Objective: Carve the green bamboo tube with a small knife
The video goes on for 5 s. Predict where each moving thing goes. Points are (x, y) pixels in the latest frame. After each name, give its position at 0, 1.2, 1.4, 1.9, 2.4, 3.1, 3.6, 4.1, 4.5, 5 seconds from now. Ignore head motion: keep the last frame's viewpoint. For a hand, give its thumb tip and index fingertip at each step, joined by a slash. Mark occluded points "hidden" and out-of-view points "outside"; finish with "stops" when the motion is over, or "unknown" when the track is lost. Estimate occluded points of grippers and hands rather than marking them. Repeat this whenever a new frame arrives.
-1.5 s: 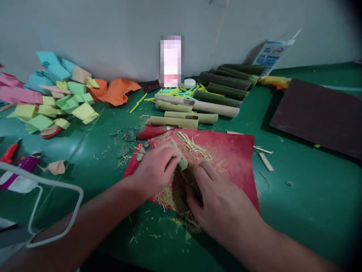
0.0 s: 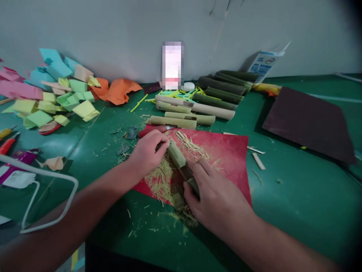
small dark sandpaper scrap: (169, 141) hidden hidden hidden (172, 143) (171, 143) (170, 143) (172, 143) (174, 144) (176, 144)
left hand: (173, 150)/(174, 153) (174, 151)/(175, 155) (175, 152)/(175, 154) (175, 150)/(175, 154) (177, 151)/(177, 155) (177, 153)/(178, 156) (170, 144)/(170, 147) (172, 148)/(173, 151) (176, 149)/(176, 152) (176, 147)/(176, 148)
right hand: (191, 182)/(187, 170) (190, 182)/(188, 175) (191, 182)/(189, 177) (192, 181)/(190, 178) (192, 180)/(192, 178) (192, 178)/(192, 177) (195, 177)/(191, 167) (192, 177)/(188, 162) (191, 175)/(187, 165) (191, 176)/(187, 166)

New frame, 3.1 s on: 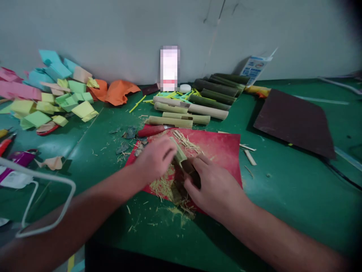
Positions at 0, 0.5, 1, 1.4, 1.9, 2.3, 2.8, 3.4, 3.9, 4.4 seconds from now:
notched green bamboo tube: (184, 162) (183, 158) (184, 157) (183, 158) (182, 158) (182, 156) (190, 175) stops
small dark sandpaper scrap: (169, 139) (168, 140) (170, 140) (171, 140) (173, 140) (166, 132) (187, 161) (187, 161) (188, 159) (189, 158)
left hand: (175, 149)/(175, 152) (168, 140)/(168, 143) (170, 144)/(171, 147) (173, 145)/(174, 148) (174, 143)/(174, 144) (164, 132)/(166, 134) (182, 160)/(184, 161) (183, 161)/(182, 164) (181, 160)/(188, 150) (184, 163)/(189, 153)
right hand: (189, 172)/(189, 172) (191, 171)/(188, 162) (188, 171)/(185, 158) (187, 169)/(184, 160) (188, 170)/(184, 161) (189, 168)/(185, 153) (193, 164)/(190, 162) (194, 163)/(197, 173) (192, 163)/(195, 161) (195, 161)/(194, 159)

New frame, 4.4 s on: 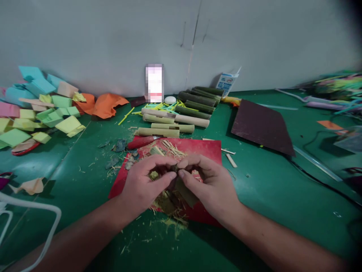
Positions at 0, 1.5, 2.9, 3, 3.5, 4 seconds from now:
notched green bamboo tube: (178, 185) (178, 185) (173, 171) stops
small dark sandpaper scrap: (176, 168) (174, 170) (159, 152) (159, 152) (159, 155) (170, 166)
left hand: (172, 173)/(176, 163) (173, 170)/(173, 172) (158, 153)/(161, 151) (159, 155)/(162, 155) (162, 159)/(165, 161) (169, 170)/(173, 168)
right hand: (182, 171)/(180, 169) (178, 171)/(178, 173) (177, 183)/(181, 178) stops

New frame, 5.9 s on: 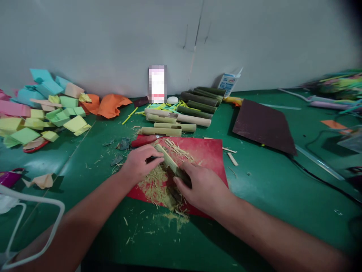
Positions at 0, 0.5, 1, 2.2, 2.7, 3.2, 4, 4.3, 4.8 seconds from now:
small dark sandpaper scrap: (163, 157) (162, 148) (159, 147) hidden hidden hidden hidden hidden (177, 176)
left hand: (162, 158)/(163, 156) (165, 153)/(162, 159) (166, 156)/(163, 162) (172, 165)/(170, 170) (170, 163)/(167, 167) (173, 169)/(170, 173) (172, 168)/(170, 171) (172, 167)/(170, 170) (172, 170)/(170, 172)

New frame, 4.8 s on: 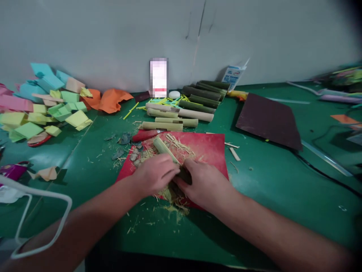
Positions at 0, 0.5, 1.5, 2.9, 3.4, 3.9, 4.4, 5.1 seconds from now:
small dark sandpaper scrap: (179, 169) (181, 171) hidden hidden hidden (165, 147) (162, 143) (159, 139)
left hand: (173, 163)/(171, 165) (174, 164)/(170, 169) (165, 149)/(165, 153) (169, 156)/(166, 160) (166, 152)/(165, 155) (170, 154)/(167, 158) (166, 151)/(165, 154) (159, 141)/(160, 140)

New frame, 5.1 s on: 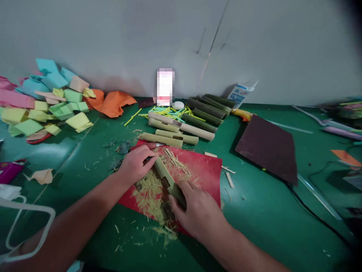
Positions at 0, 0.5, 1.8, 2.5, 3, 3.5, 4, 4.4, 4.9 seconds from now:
notched green bamboo tube: (169, 181) (169, 179) (165, 173) (164, 177) (164, 178) (165, 179) (165, 177) stops
left hand: (156, 158)/(157, 157) (155, 159)/(158, 156) (163, 172)/(163, 176) (160, 167)/(159, 172) (161, 169)/(160, 174) (161, 168)/(161, 172) (164, 175)/(162, 180) (164, 175)/(163, 181) (162, 174)/(161, 178)
right hand: (175, 196)/(178, 193) (176, 191)/(177, 186) (169, 190)/(175, 188) stops

